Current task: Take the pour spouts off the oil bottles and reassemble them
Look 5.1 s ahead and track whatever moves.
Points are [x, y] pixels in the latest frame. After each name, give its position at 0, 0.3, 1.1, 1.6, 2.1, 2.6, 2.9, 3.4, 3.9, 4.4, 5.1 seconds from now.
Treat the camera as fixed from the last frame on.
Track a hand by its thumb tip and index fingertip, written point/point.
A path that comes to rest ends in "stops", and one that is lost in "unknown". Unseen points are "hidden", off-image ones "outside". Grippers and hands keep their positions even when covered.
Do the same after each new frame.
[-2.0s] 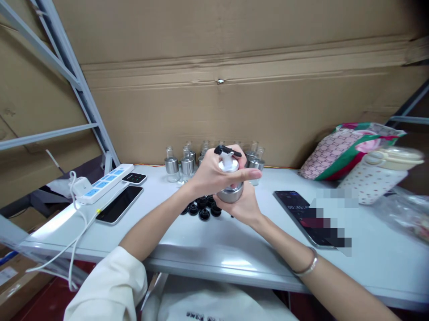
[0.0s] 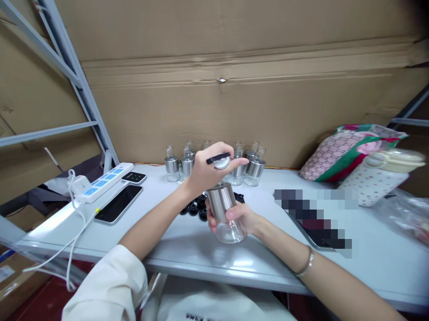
glass oil bottle with steel sleeve: [225, 208] [224, 203] [222, 197] [202, 177] [182, 160] [165, 160] [162, 163] [167, 168] [170, 170] [172, 170] [175, 170]
silver and white pour spout: [221, 162] [223, 159] [220, 148] [192, 129] [157, 119] [145, 128] [148, 133] [163, 141] [167, 146] [172, 145] [176, 147]
black spout flip lid: [218, 158] [223, 154] [221, 138] [186, 120] [147, 112] [139, 125] [144, 129] [160, 138] [166, 144] [171, 142] [176, 142]
left hand: [250, 158]/[230, 161] [243, 151]/[230, 157] [246, 159]/[230, 161] [207, 123]/[201, 133] [168, 110]/[167, 121] [150, 122]/[149, 128] [153, 128]/[152, 132] [165, 137]/[163, 142] [170, 142]/[168, 147] [176, 144]/[174, 146] [180, 147]/[177, 151]
right hand: [228, 217]/[209, 208] [228, 210]/[210, 204] [231, 202]/[212, 198] [232, 179]/[216, 175] [233, 176]/[220, 168] [236, 173]/[226, 169] [235, 175]/[226, 169] [234, 177]/[225, 170] [231, 180]/[224, 171] [229, 182]/[221, 173] [228, 182]/[220, 172]

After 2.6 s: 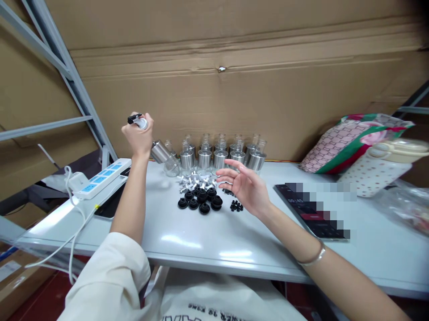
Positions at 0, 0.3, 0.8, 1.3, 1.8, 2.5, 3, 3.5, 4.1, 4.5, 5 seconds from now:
glass oil bottle with steel sleeve: [162, 154] [159, 157] [164, 163] [167, 165] [169, 165] [172, 165] [173, 165] [173, 166] [172, 153] stops
silver and white pour spout: [141, 122] [144, 127] [160, 136] [165, 141] [171, 140] [175, 141] [176, 143] [175, 144] [193, 140] [222, 173] [223, 181]
black spout flip lid: [134, 119] [141, 123] [157, 132] [164, 138] [169, 136] [174, 137] [175, 139] [173, 140] [192, 132] [228, 169] [230, 174]
left hand: [146, 115]/[145, 121] [149, 121]/[149, 126] [162, 131]/[161, 136] [168, 137]/[167, 141] [174, 139]/[172, 141] [178, 141]/[176, 145] [181, 144]/[180, 144] [181, 144]/[178, 143] [199, 143]/[192, 149] [224, 188]/[214, 181] [227, 203]/[212, 192]
right hand: [237, 167]/[226, 163] [236, 169]/[226, 163] [234, 171]/[225, 164] [232, 174]/[224, 165] [230, 176]/[221, 167] [228, 176]/[219, 166] [227, 177]/[219, 167] [226, 178]/[217, 169] [228, 170]/[224, 166] [225, 178]/[228, 163] [225, 183]/[221, 173]

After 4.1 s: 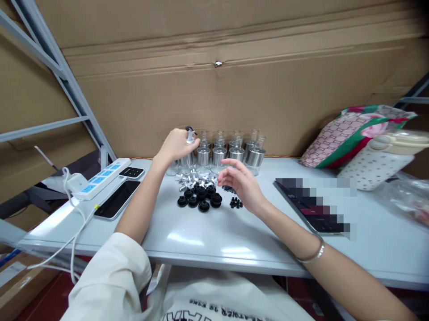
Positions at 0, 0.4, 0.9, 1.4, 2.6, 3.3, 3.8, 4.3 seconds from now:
silver and white pour spout: [190, 137] [221, 170] [221, 178] [213, 170] [199, 165] [199, 166] [200, 165] [204, 171]
black spout flip lid: [190, 129] [226, 166] [228, 171] [244, 166] [242, 184] [244, 187] [243, 189] hidden
left hand: [196, 140]/[190, 146] [223, 186]/[212, 179] [226, 200]/[211, 190] [212, 184]/[205, 180] [203, 179]/[195, 173] [203, 180]/[195, 174] [204, 179]/[194, 173] [205, 185]/[201, 179]
right hand: [226, 167]/[222, 163] [223, 175]/[226, 160] [224, 180]/[219, 170] [246, 158]/[240, 170] [243, 182]/[239, 184] [249, 190]/[244, 186] [243, 185]/[240, 184] [223, 173]/[220, 174]

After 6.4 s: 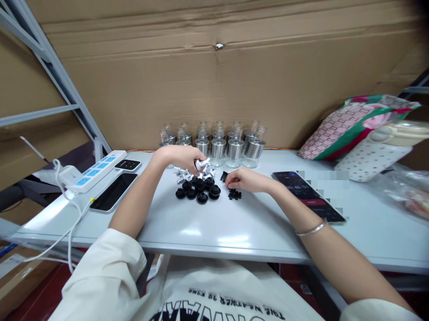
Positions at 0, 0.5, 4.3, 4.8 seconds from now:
silver and white pour spout: [202, 164] [202, 163] [209, 174] [207, 177]
left hand: [196, 174]/[198, 173] [196, 174]/[197, 173] [203, 180]/[212, 173] [203, 181]/[209, 171]

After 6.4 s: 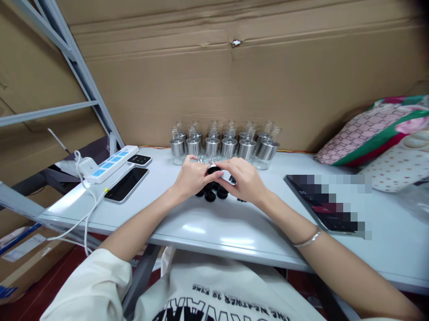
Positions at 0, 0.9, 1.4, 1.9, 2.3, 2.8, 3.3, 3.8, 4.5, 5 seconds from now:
silver and white pour spout: hidden [218, 171] [219, 170] [224, 168] [225, 169] [220, 165] [212, 163] [198, 157] [204, 166] hidden
black round bottle cap: [213, 170] [220, 162] [223, 163] [232, 167] [233, 169] [228, 165] [221, 164] [227, 162] [227, 161] [221, 166]
left hand: [224, 172]/[210, 177] [215, 168]/[209, 174] [217, 169]/[215, 172] [223, 174]/[219, 168] [224, 177]/[216, 171] [217, 164]/[210, 165] [208, 155]/[197, 170] [196, 143]/[188, 163] [206, 166]/[205, 164] [206, 166]/[202, 166]
right hand: [216, 178]/[214, 167] [224, 169]/[220, 158] [222, 169]/[224, 164] [230, 156]/[236, 178] [229, 154]/[238, 179] [230, 155]/[230, 178] [219, 167]/[221, 171] [229, 164]/[224, 160] [227, 164]/[223, 157] [226, 166]/[218, 163]

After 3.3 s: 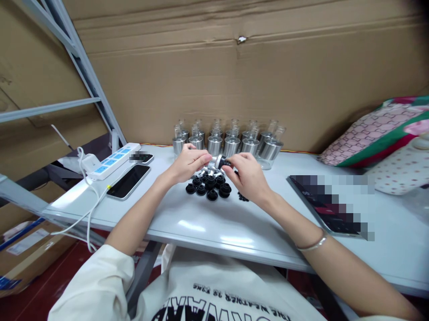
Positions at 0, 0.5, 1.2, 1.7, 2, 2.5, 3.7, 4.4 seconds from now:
silver and white pour spout: [215, 161] [200, 156] [206, 165] hidden hidden hidden hidden hidden
black round bottle cap: [224, 163] [230, 161] [230, 160] [224, 165] [218, 169] [205, 165] [197, 178] [198, 181]
left hand: [212, 153]/[200, 168] [199, 142]/[190, 162] [208, 165]/[207, 163] [208, 165]/[205, 165] [220, 173]/[220, 166] [206, 167]/[207, 164] [196, 177]/[200, 176] [199, 179]/[201, 180]
right hand: [222, 166]/[224, 170] [232, 163]/[227, 159] [230, 164]/[227, 156] [229, 165]/[221, 162] [224, 171]/[217, 168] [219, 176]/[212, 169] [224, 172]/[221, 171] [224, 173]/[220, 172]

